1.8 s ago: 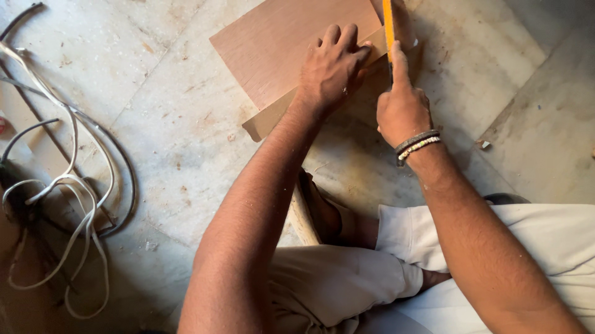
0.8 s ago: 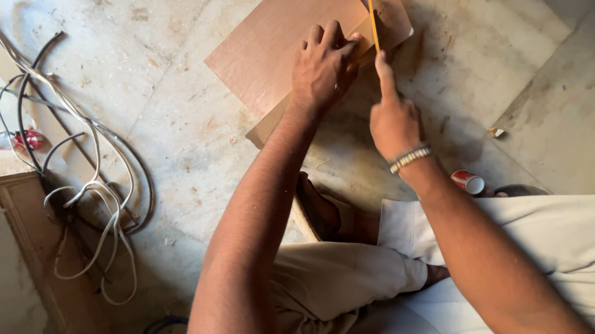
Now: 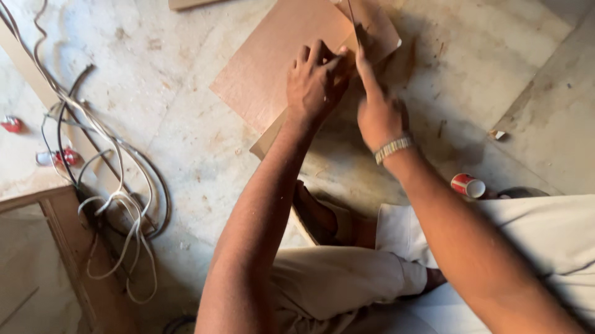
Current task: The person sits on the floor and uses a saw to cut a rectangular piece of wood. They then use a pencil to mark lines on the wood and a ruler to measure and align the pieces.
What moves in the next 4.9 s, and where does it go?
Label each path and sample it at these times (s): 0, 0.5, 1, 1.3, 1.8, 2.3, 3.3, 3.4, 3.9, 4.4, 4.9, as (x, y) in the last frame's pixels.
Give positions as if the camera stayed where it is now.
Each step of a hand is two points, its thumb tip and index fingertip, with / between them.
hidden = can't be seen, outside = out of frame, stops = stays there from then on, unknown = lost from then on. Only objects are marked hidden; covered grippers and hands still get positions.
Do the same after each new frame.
orange and black saw blade: (359, 45) (359, 58) (362, 75) (352, 47) (359, 67) (359, 68) (364, 75) (359, 58) (362, 52) (411, 50) (386, 54)
thin tan wooden strip with notched end: (307, 97) (308, 94) (309, 96) (310, 95) (310, 92) (305, 88) (303, 94) (304, 91) (308, 92) (311, 95) (322, 91)
left hand: (346, 73)/(345, 46) (347, 71)/(344, 45) (345, 70)/(344, 47) (344, 71)/(344, 47) (342, 71)/(342, 42) (339, 64)/(337, 43) (335, 68)/(336, 41) (336, 68)/(337, 41) (337, 64)/(339, 42) (343, 75)/(352, 56) (349, 76)/(351, 45)
right hand: (370, 96)/(363, 49) (369, 110)/(364, 63) (369, 117)/(366, 72) (361, 99)/(358, 50) (369, 111)/(364, 64) (370, 109)/(360, 68) (374, 116)/(366, 74) (372, 109)/(365, 67) (374, 101)/(368, 57) (400, 76)/(404, 54) (380, 77)/(371, 74)

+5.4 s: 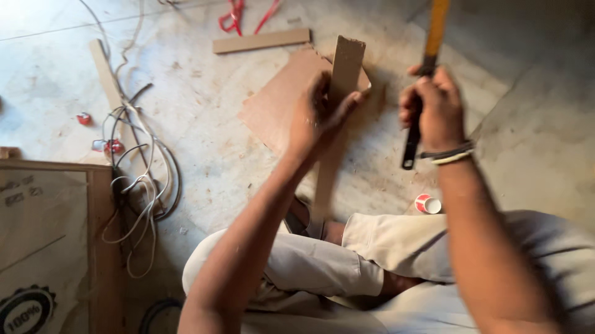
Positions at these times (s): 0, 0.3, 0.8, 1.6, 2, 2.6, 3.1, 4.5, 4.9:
orange and black saw blade: (430, 63) (419, 111) (411, 105) (476, 49) (427, 56) (415, 71) (403, 87) stops
thin tan wooden strip with notched end: (336, 130) (345, 177) (346, 170) (342, 113) (273, 59) (282, 72) (272, 73) (342, 144) (356, 143)
thin tan wooden strip: (262, 41) (262, 41) (262, 41) (262, 41) (262, 41) outside (340, 37) (425, 116) (438, 109)
left hand: (354, 100)/(346, 91) (365, 129)/(363, 132) (372, 125)/(376, 130) (354, 128)/(339, 109) (285, 68)/(262, 38) (294, 71)/(287, 38) (277, 73)/(271, 69) (334, 111)/(342, 105) (339, 118)/(350, 109)
right hand: (422, 79)/(414, 74) (433, 130)/(422, 121) (407, 127)/(406, 114) (457, 65)/(456, 66) (404, 35)/(426, 15) outside (385, 52)/(387, 2) (445, 77)/(433, 65) (426, 82)/(432, 71)

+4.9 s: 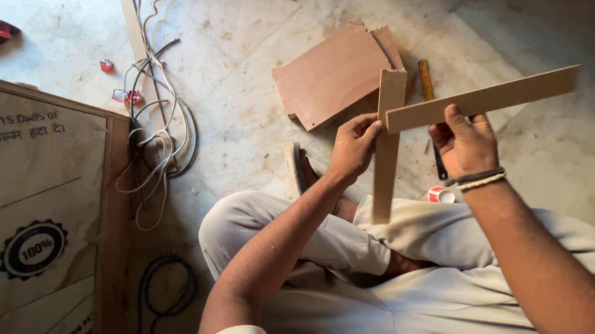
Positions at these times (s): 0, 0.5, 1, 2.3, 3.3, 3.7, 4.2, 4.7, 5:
thin tan wooden strip with notched end: (387, 147) (373, 140) (292, 116) (360, 119) (354, 56) (341, 79) (318, 93) (321, 96) (334, 88)
thin tan wooden strip: (483, 99) (404, 96) (398, 67) (430, 102) (459, 116) (470, 122) stops
plywood block with jagged edge: (387, 48) (387, 48) (387, 48) (387, 48) (344, 35) (331, 57) (303, 81) (301, 93) (317, 98)
left hand: (380, 122)/(387, 119) (370, 107)/(368, 106) (287, 89)/(281, 87) (368, 135)/(352, 113) (344, 57)/(357, 28) (384, 55)/(362, 26) (368, 62)/(343, 34) (357, 60)/(337, 41) (343, 97)/(332, 88)
right hand: (453, 109)/(457, 104) (414, 112)/(428, 88) (394, 63)/(395, 63) (412, 98)/(420, 93) (407, 61)/(412, 60) (389, 77)/(401, 84) (415, 129)/(436, 121) (419, 136)/(418, 134) (430, 107)/(424, 108)

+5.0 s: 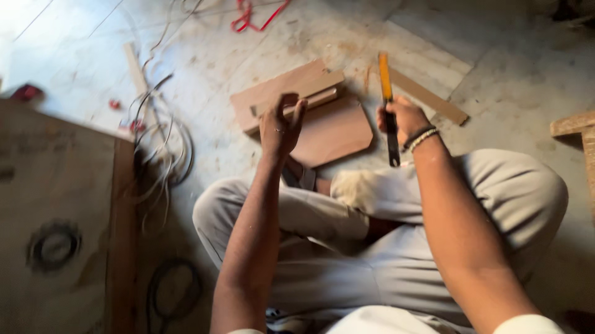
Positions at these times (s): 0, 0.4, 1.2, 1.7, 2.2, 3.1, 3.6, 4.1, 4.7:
orange and black saw blade: (389, 104) (427, 116) (338, 111) (329, 95) (336, 99) (333, 87) (335, 89) (343, 102) (351, 102)
thin tan wooden strip with notched end: (297, 95) (297, 95) (309, 148) (308, 136) (311, 133) stops
left hand: (305, 98)/(297, 94) (322, 123)/(313, 121) (340, 138)/(333, 123) (342, 128)/(333, 114) (345, 124)/(337, 109) stops
right hand: (390, 97)/(386, 99) (413, 83)/(402, 63) (358, 151)/(356, 145) (354, 140)/(357, 135) (361, 141)/(362, 140) (358, 132)/(360, 128) (358, 134)/(360, 130) (362, 148)/(364, 144) (365, 149)/(363, 153)

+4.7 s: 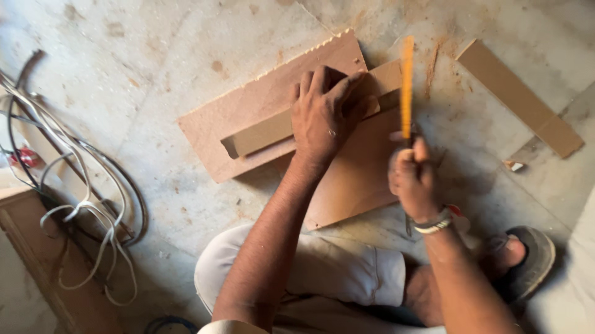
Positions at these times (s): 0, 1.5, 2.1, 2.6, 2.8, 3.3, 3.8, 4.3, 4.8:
orange and black saw blade: (407, 135) (388, 107) (409, 164) (427, 124) (401, 109) (389, 94) (394, 117) (390, 112) (384, 86)
right hand: (402, 152)/(395, 142) (390, 116)/(389, 131) (403, 166)/(401, 182) (416, 170)/(403, 172) (402, 157)/(407, 146) (399, 142)/(404, 134) (396, 165)/(411, 145) (394, 165)/(402, 150) (388, 136)/(401, 116)

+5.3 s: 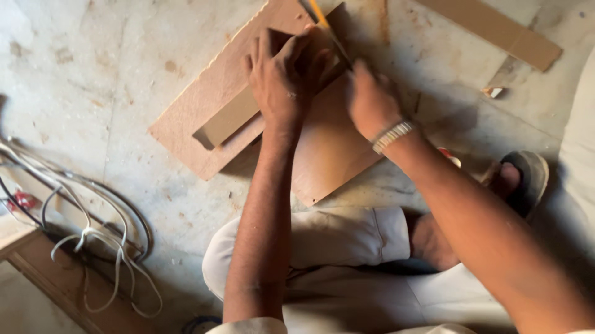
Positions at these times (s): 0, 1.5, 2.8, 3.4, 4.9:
orange and black saw blade: (328, 32) (310, 31) (329, 60) (315, 32) (320, 36)
right hand: (354, 84)/(357, 72) (340, 88)/(345, 69) (350, 111)/(356, 97) (341, 84)/(345, 75) (346, 88)/(350, 75)

